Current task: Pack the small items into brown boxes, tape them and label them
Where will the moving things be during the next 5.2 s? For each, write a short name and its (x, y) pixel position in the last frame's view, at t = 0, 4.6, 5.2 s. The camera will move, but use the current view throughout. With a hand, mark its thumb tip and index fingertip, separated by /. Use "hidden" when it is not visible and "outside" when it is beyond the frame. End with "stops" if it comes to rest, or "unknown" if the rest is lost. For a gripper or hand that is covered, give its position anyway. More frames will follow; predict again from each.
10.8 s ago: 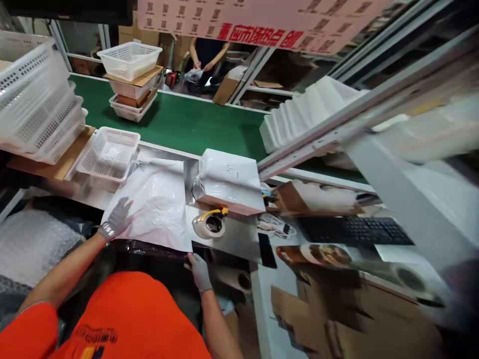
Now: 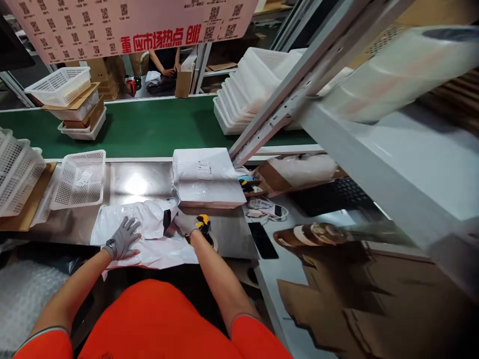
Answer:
white plastic mailer package: (142, 232) (138, 215) (138, 220)
left hand: (140, 252)/(142, 234) (136, 228)/(138, 217) (136, 227)/(139, 218)
right hand: (171, 214)/(168, 213) (135, 199)/(138, 200) (147, 202)/(140, 201)

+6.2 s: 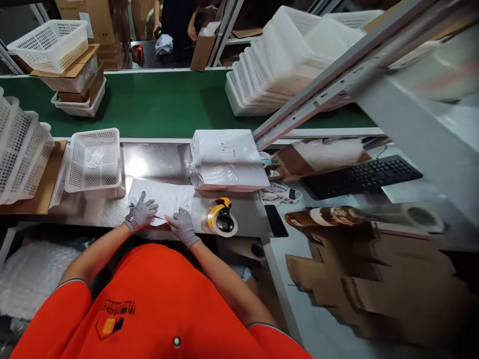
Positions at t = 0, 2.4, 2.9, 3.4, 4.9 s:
white plastic mailer package: (159, 202) hidden (162, 212) stops
tape roll with yellow dispenser: (222, 218) (222, 218) (222, 218) (219, 223) (185, 249)

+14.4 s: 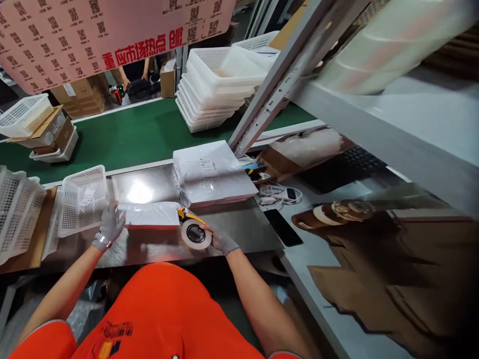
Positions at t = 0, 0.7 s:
left hand: (128, 215)/(123, 206) (156, 237)/(147, 211)

